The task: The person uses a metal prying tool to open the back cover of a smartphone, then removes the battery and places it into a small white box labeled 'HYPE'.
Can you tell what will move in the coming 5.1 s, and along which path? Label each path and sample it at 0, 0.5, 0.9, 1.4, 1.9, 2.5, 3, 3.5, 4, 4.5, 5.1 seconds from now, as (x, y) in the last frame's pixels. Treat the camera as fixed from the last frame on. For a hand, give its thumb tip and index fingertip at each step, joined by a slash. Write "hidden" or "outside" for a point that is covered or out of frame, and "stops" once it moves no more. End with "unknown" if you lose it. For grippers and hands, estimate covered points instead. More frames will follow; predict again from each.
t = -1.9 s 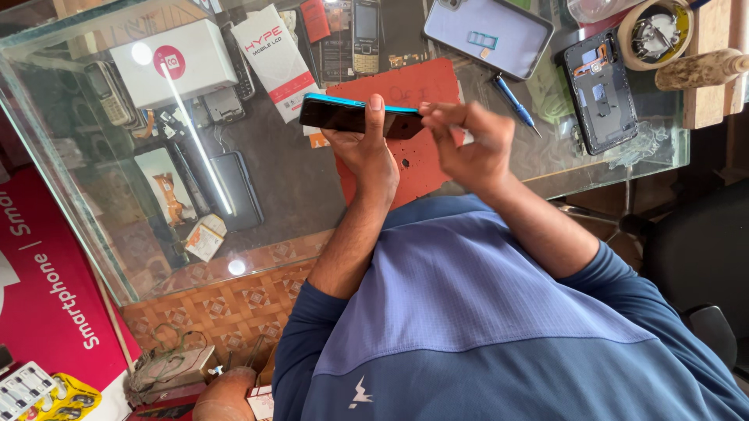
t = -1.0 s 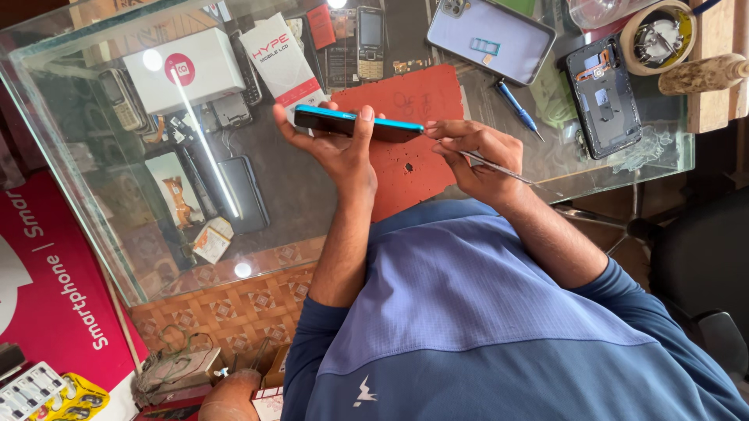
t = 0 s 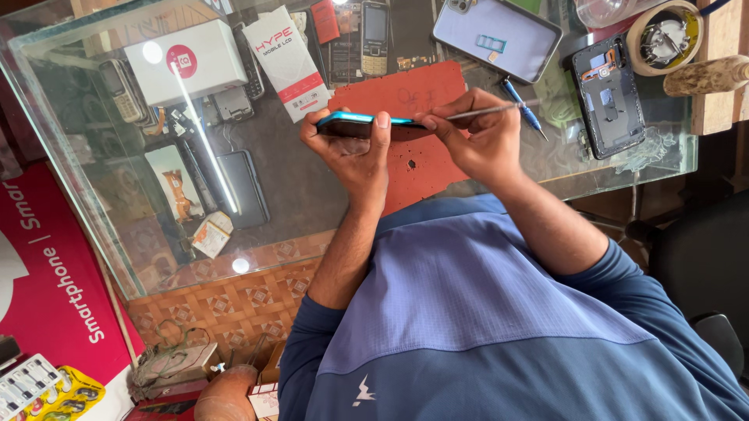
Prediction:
smartphone body: (367, 129) (363, 128) (364, 128) (388, 133) (389, 127) (388, 128) (388, 136) (388, 142) (407, 150) (414, 146) (415, 152)
turquoise phone back cover: (366, 118) (363, 115) (364, 120) (393, 126) (391, 118) (388, 117) (388, 126) (388, 139) (407, 146) (414, 143) (415, 149)
metal prying tool: (482, 111) (468, 185) (475, 190) (485, 226) (509, 147) (483, 173) (468, 149) (523, 169) (562, 171) (504, 257) (549, 145)
left hand: (382, 120)/(327, 111) (382, 119)/(328, 112) (385, 122)/(334, 110) (385, 122)/(353, 116) (424, 131)/(365, 95) (429, 135)/(369, 103) (434, 141)/(371, 115) (422, 141)/(373, 122) (448, 150)/(397, 136) (454, 152)/(400, 138) (452, 151)/(402, 139)
right hand: (429, 121)/(440, 118) (409, 129)/(429, 140) (414, 140)/(431, 149) (429, 154)/(453, 173) (441, 138)/(456, 130) (419, 139)/(445, 146) (424, 135)/(446, 136) (445, 157)/(465, 148) (465, 155)/(485, 152) (454, 161)/(475, 185) (481, 148)/(499, 142)

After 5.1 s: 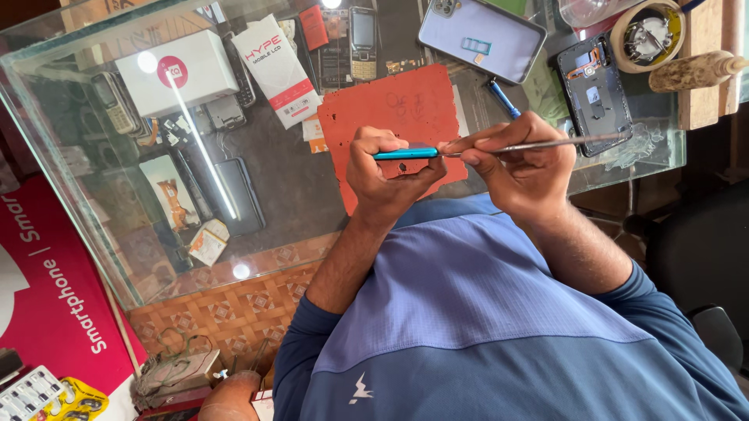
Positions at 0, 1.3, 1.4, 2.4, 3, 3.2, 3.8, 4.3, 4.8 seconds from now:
smartphone body: (406, 156) (420, 138) (419, 140) (411, 136) (408, 141) (408, 141) (398, 132) (400, 136) (382, 173)
turquoise phone back cover: (406, 152) (423, 134) (421, 136) (411, 130) (411, 135) (411, 134) (400, 126) (403, 128) (387, 166)
metal prying tool: (536, 145) (550, 132) (534, 134) (513, 176) (504, 216) (500, 217) (446, 243) (524, 205) (446, 177)
left hand: (443, 153)/(393, 143) (458, 140)/(407, 130) (457, 140)/(405, 132) (447, 135)/(406, 117) (467, 161)/(395, 116) (462, 142)/(396, 115) (432, 146)/(384, 117) (448, 145)/(389, 115) (364, 183)/(345, 131)
right hand: (470, 149)/(488, 144) (474, 130)/(491, 130) (469, 134)/(485, 133) (430, 137)/(448, 140) (429, 153)/(439, 160) (426, 157)/(439, 164) (399, 151)/(418, 158) (429, 168)/(437, 158) (410, 214)/(400, 142)

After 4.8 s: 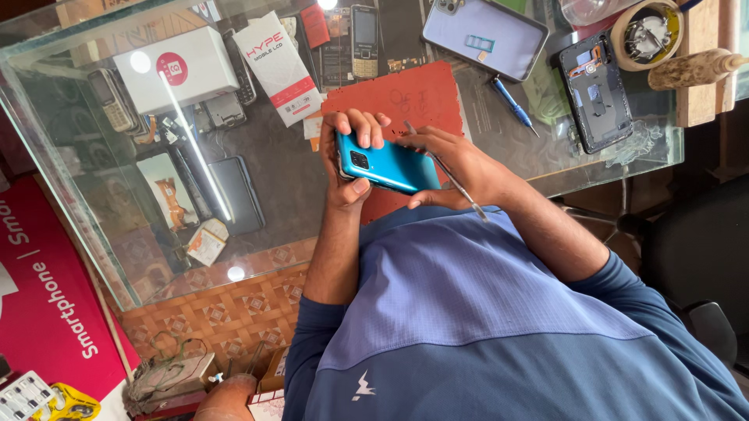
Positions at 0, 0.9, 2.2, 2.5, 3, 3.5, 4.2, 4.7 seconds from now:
smartphone body: (385, 170) (390, 126) (404, 117) stops
turquoise phone back cover: (389, 164) (395, 112) (383, 161) (387, 166) (397, 174) stops
metal prying tool: (448, 174) (448, 137) hidden hidden (450, 130) (443, 134) (443, 127) (443, 122)
left hand: (366, 180)/(348, 128) (388, 146)/(344, 94) (339, 166)/(347, 147) (334, 167)/(348, 145) (368, 129)/(364, 116) (375, 131)/(370, 122) stops
right hand: (412, 211)/(401, 140) (411, 152)/(421, 92) (413, 197)/(396, 187) (430, 198)/(439, 185) (418, 130)/(409, 124) (411, 132)/(402, 128) (409, 126)/(401, 126) (412, 124)/(404, 123)

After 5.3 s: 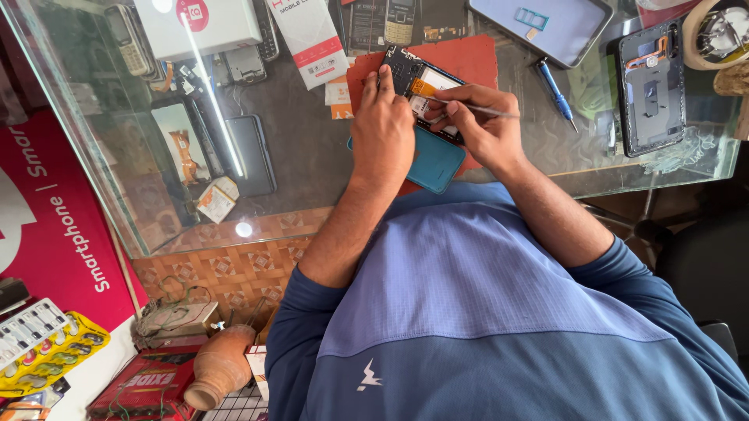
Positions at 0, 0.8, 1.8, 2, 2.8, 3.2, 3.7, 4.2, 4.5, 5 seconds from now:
smartphone body: (428, 91) (429, 95) (434, 102) (436, 102) (439, 112) (440, 107) (438, 101) (436, 95) stops
metal prying tool: (475, 108) (479, 107) (444, 41) (426, 42) (395, 55) (383, 51) (411, 73) (491, 58) (492, 59) (485, 58)
left hand: (399, 106)/(395, 105) (390, 92)/(389, 78) (409, 108)/(389, 79) (412, 110)/(390, 69) (419, 104)/(390, 67) (419, 105)/(376, 55) (401, 105)/(381, 62) (410, 106)/(405, 107) (409, 99)/(403, 100) (399, 114)/(394, 94)
right hand: (450, 102)/(437, 95) (472, 102)/(454, 100) (426, 63)/(434, 48) (415, 72)/(414, 54) (406, 90)/(404, 78) (387, 79)/(374, 50) (402, 51)/(411, 61) (478, 62)/(496, 48) (471, 66)/(487, 53) (463, 67)/(477, 49)

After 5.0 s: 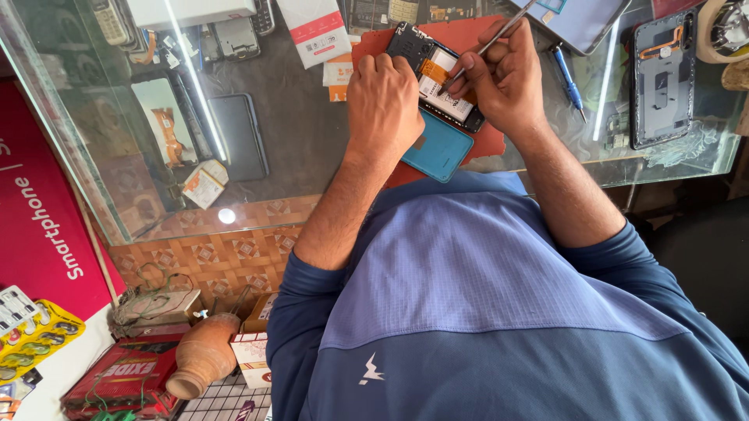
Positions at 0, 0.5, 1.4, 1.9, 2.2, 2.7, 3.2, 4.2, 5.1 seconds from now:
turquoise phone back cover: (433, 145) (433, 145) (433, 145) (433, 145) (415, 134) (444, 153) stops
metal prying tool: (490, 43) (489, 44) (485, 36) (455, 33) (516, 11) (531, 23) (546, 35) stops
black phone display panel with orange flex cable: (662, 80) (662, 80) (662, 80) (662, 80) (662, 80) (662, 80) (662, 80) (657, 71) (558, 107)
white HYPE mobile LCD package: (312, 22) (312, 22) (312, 22) (312, 22) (312, 22) (312, 22) (312, 22) (299, 293) (403, 110)
left hand: (398, 98)/(394, 77) (394, 88)/(395, 78) (379, 106)/(374, 107) (386, 102)/(382, 96) (364, 109)/(361, 100) (354, 175)/(349, 189) (311, 114)/(295, 109) (272, 280)/(280, 290) (407, 147)/(395, 73)
right hand: (467, 51)/(483, 33) (465, 51)/(480, 35) (444, 64)/(457, 49) (438, 42)/(450, 22) (479, 45)/(487, 41) (446, 117)/(471, 59) (512, 91)/(524, 72) (628, 126)/(685, 97) (536, 153)/(586, 96)

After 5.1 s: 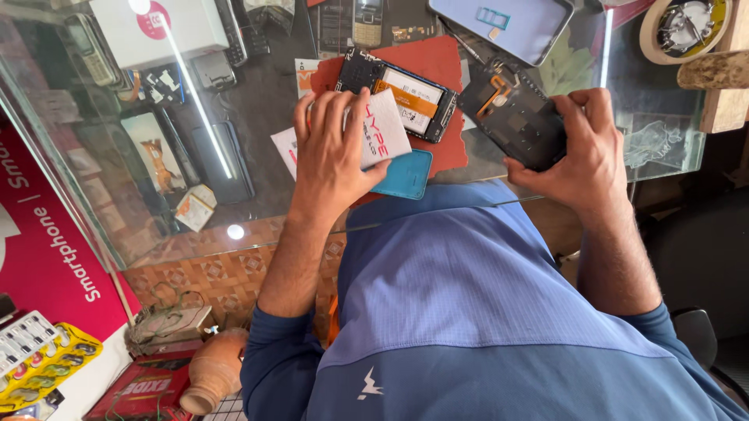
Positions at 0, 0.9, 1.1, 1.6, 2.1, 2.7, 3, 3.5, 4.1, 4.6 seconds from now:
black phone display panel with orange flex cable: (518, 117) (477, 144) (478, 145) (470, 144) (465, 146) (463, 146) (462, 146) (451, 143) (441, 134) (440, 131)
white HYPE mobile LCD package: (345, 138) (360, 136) (363, 136) (358, 134) (354, 128) (357, 129) (357, 128) (355, 125) (354, 115) (356, 112)
left hand: (385, 161)/(363, 94) (401, 176)/(408, 90) (418, 178)/(411, 100) (394, 178)/(404, 103) (392, 176)/(401, 104) (394, 176)/(407, 105) (394, 176)/(408, 103) (406, 171)/(416, 102) (416, 168)/(424, 69) (401, 154)/(416, 88)
right hand: (512, 160)/(553, 102) (485, 180)/(487, 108) (487, 182)/(484, 108) (476, 192)/(443, 141) (480, 198)/(414, 138) (481, 191)/(414, 134) (476, 196)/(410, 126) (460, 178)/(446, 107) (446, 176)/(425, 132) (449, 178)/(418, 137)

